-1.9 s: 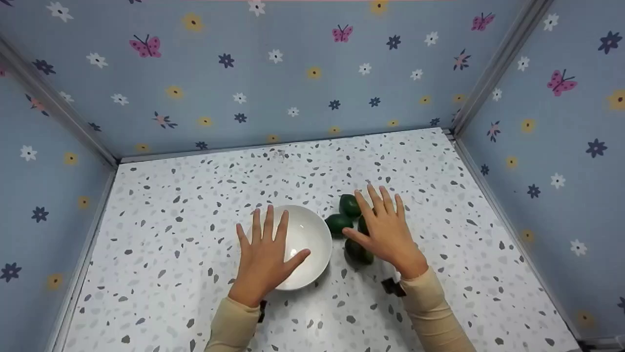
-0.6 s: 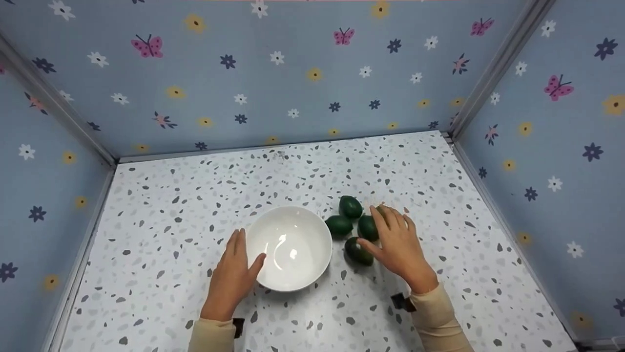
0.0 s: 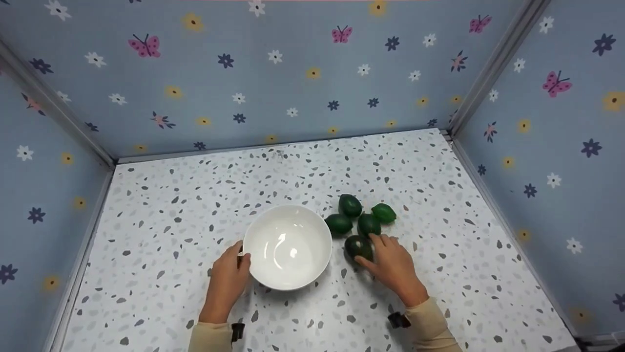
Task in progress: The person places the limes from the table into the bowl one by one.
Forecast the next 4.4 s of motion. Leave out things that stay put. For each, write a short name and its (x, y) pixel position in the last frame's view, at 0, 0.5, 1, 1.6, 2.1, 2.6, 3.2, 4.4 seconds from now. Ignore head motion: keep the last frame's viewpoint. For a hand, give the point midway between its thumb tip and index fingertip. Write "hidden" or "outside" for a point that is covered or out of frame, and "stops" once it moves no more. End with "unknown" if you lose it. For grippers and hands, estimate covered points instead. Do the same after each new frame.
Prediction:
large olive-green lime: (358, 249) (358, 250) (358, 248) (349, 231) (327, 228) (308, 239) (308, 247) (304, 247)
right hand: (356, 240) (353, 244) (354, 242) (345, 226) (323, 223) (303, 235) (304, 236) (350, 217)

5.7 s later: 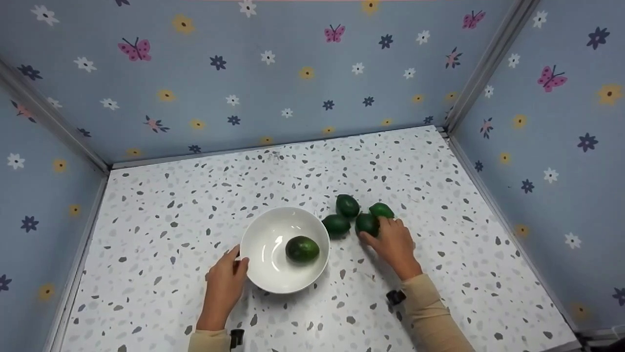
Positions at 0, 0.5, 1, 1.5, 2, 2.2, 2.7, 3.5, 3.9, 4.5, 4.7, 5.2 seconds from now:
dark green lime: (367, 225) (367, 225) (367, 220) (358, 219) (323, 234) (312, 245) (301, 259) (286, 260) stops
right hand: (362, 221) (364, 222) (363, 217) (353, 216) (321, 231) (311, 241) (302, 256) (311, 244) (325, 227) (333, 220) stops

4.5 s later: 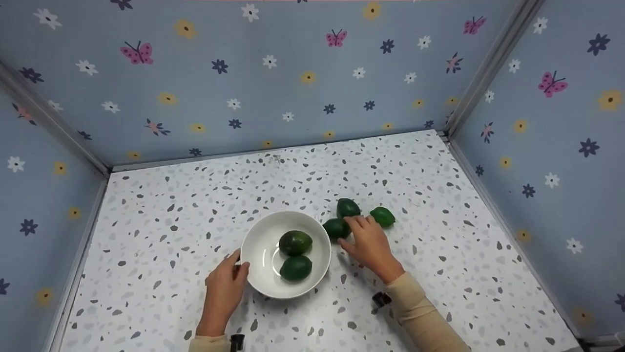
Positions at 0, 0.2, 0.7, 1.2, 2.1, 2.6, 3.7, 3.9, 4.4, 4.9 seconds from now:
dark green lime: (337, 229) (337, 229) (337, 228) (338, 226) (331, 225) (317, 244) (298, 246) stops
right hand: (334, 224) (335, 224) (336, 224) (337, 223) (331, 223) (316, 241) (322, 235) (328, 228) (341, 214) (347, 207)

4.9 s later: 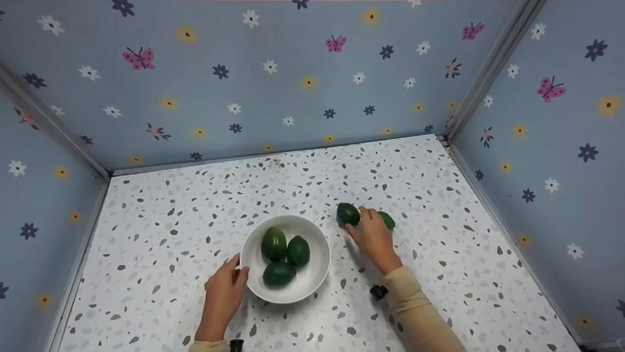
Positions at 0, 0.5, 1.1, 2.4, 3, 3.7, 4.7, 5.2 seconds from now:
dark green lime: (348, 215) (347, 215) (347, 215) (336, 220) (320, 242) (312, 265) (301, 266) (301, 266)
right hand: (346, 211) (345, 211) (344, 212) (334, 218) (318, 241) (310, 256) (337, 230) (359, 217)

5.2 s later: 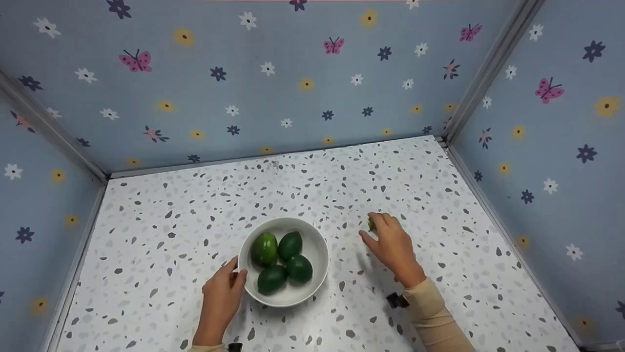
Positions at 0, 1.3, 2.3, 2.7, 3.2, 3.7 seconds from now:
small bright green lime: (377, 223) (380, 222) (368, 219) (346, 227) (320, 240) (307, 249)
right hand: (357, 219) (375, 218) (363, 217) (341, 224) (316, 236) (312, 236)

